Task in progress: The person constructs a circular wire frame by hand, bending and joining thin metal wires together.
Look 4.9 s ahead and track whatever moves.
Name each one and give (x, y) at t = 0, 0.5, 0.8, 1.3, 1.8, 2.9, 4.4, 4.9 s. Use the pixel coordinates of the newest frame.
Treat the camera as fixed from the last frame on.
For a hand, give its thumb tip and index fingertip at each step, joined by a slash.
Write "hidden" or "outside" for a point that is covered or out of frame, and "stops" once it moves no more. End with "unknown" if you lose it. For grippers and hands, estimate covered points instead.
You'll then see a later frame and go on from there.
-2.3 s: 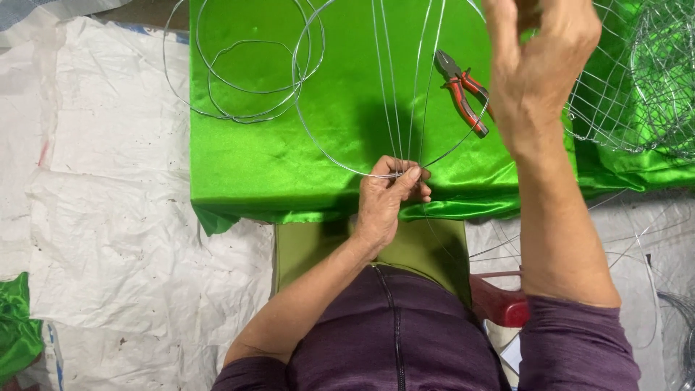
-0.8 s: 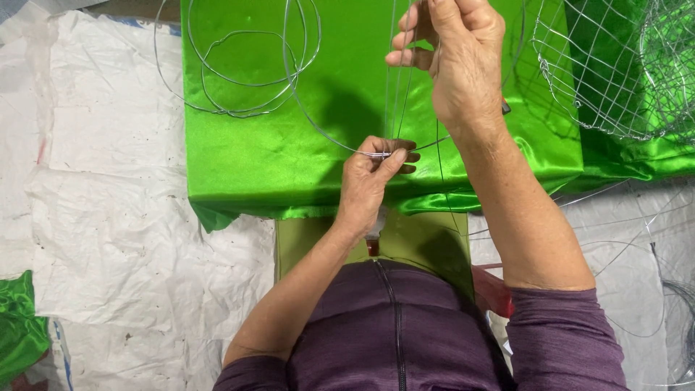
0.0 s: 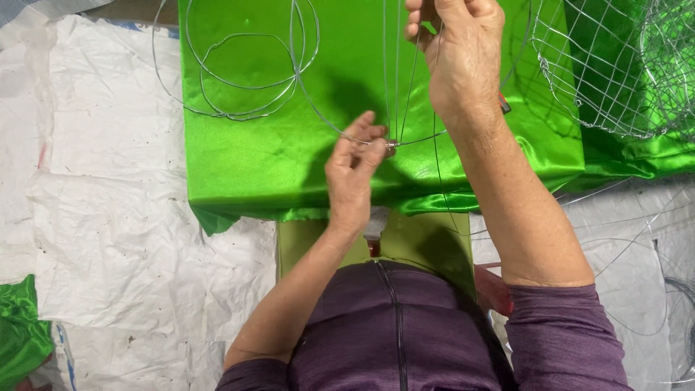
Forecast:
wire hoop with cross strands: (404, 43) (408, 48) (406, 56) (398, 67) (366, 142) (365, 169) (373, 185) (374, 183)
left hand: (373, 140)/(369, 118) (401, 144)/(407, 144) (416, 153)/(424, 144) (411, 169)/(399, 147) (325, 103)/(314, 77) (337, 130)/(342, 122) (345, 147)/(352, 134) (326, 126)/(347, 132)
right hand: outside outside outside/(401, 5) (400, 49)/(393, 14) (368, 129)/(354, 102) (375, 140)/(364, 123) (381, 164)/(371, 147) (374, 163)/(362, 147)

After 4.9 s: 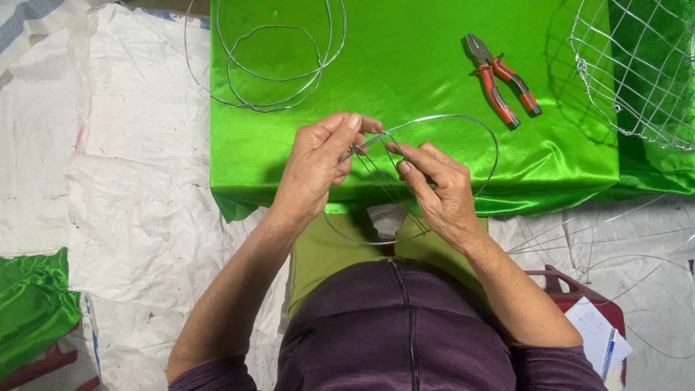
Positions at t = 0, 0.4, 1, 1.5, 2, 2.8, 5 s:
wire hoop with cross strands: (400, 180) (393, 179) (403, 179) (398, 180) (396, 167) (388, 131) (377, 74)
left hand: (354, 119)/(375, 127) (373, 144)/(376, 134) (372, 136)/(375, 139) (372, 138)/(373, 142) (364, 124)/(368, 120) (313, 84)/(316, 87) unknown
right hand: (401, 160)/(390, 143) (400, 159)/(388, 142) (400, 157)/(386, 142) (394, 155)/(382, 144) (383, 150)/(375, 138) (459, 192)/(451, 179) outside

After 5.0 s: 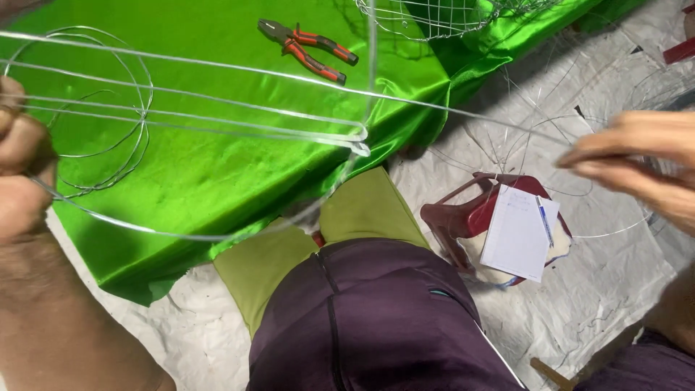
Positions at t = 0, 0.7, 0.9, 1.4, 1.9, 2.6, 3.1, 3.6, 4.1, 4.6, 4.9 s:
wire hoop with cross strands: (190, 92) (306, 155) (299, 166) (199, 162) (197, 156) (204, 145) (222, 138) (238, 153) (251, 138) (260, 159) (253, 166)
right hand: (589, 181)/(569, 169) (433, 259)/(440, 271) (447, 242)/(451, 242) (448, 237)/(432, 222) (322, 213)/(308, 195) (308, 165)/(315, 169) (323, 159)/(312, 148) (326, 169)/(321, 164) (337, 176)/(331, 169) (342, 197)/(332, 193) (337, 195)/(327, 195)

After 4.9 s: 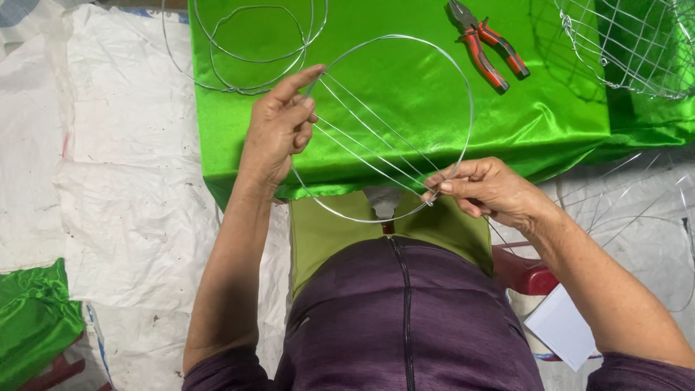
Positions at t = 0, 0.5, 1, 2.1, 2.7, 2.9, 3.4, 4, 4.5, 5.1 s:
wire hoop with cross strands: (382, 128) (373, 129) (373, 126) (400, 65) (442, 12) (429, 20) (412, 37) (400, 43) (405, 31) (395, 40)
left hand: (310, 103)/(315, 67) (309, 96)/(312, 65) (315, 75)/(313, 71) (329, 62)/(288, 26) (445, 143)/(443, 124) (444, 136)/(443, 119) (439, 138)/(437, 126) (430, 138)/(429, 135) (417, 130)/(430, 132) (431, 142)/(427, 134)
right hand: (441, 189)/(429, 186) (443, 181)/(428, 181) (443, 179)/(430, 179) (455, 145)/(446, 147) (458, 131)/(450, 131) (448, 137)/(441, 134) (438, 143)/(432, 148) (431, 145)/(429, 147) (433, 147)/(431, 141) (429, 149)/(427, 141)

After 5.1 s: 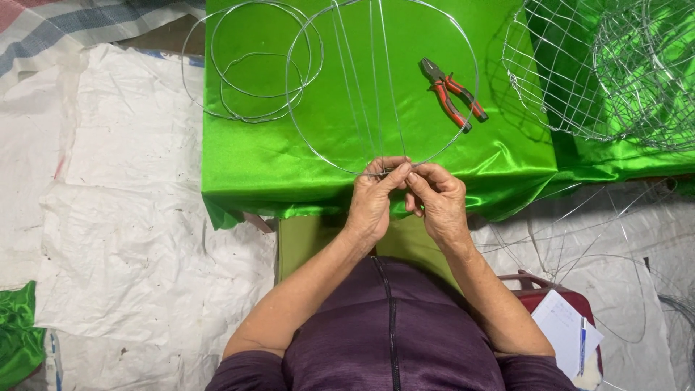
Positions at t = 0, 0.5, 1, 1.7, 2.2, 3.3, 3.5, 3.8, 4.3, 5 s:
wire hoop with cross strands: (382, 85) (384, 86) (387, 85) (393, 81) (403, 77) (396, 79) (396, 79) (396, 78) (399, 84) (431, 146)
left hand: (411, 167)/(408, 161) (412, 165)/(409, 160) (413, 167)/(410, 161) (407, 167)/(406, 162) (385, 180)/(385, 187) (409, 180)/(420, 162) (411, 183)/(418, 166) (410, 179)/(419, 163) (409, 173)/(423, 152) (413, 154)/(425, 142)
right hand: (410, 175)/(408, 168) (410, 175)/(409, 169) (410, 176)/(410, 169) (413, 174)/(412, 167) (422, 171)/(421, 164) (419, 177)/(420, 173) (418, 178)/(418, 175) (417, 179)/(418, 171) (420, 173)/(422, 160) (420, 165)/(424, 150)

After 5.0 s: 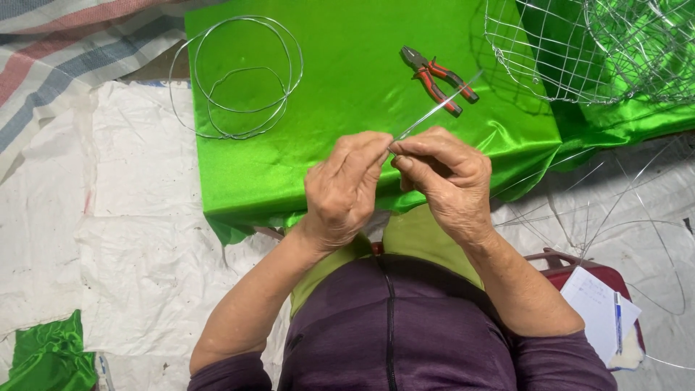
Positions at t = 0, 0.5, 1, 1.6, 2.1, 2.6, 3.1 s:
wire hoop with cross strands: (402, 141) (417, 180) (402, 182) (379, 175) (374, 172) (376, 170) (376, 161)
left hand: (380, 153)/(391, 139) (380, 155)/(390, 147) (374, 142)/(375, 135) (326, 120)/(325, 124) (313, 118)/(311, 124) (312, 122)/(312, 125) (320, 124)/(312, 124)
right hand: (397, 161)/(398, 146) (399, 157)/(393, 146) (382, 146)/(380, 136) (394, 159)/(387, 162) (441, 166)/(462, 135) (435, 169)/(442, 165) (423, 198)/(425, 182)

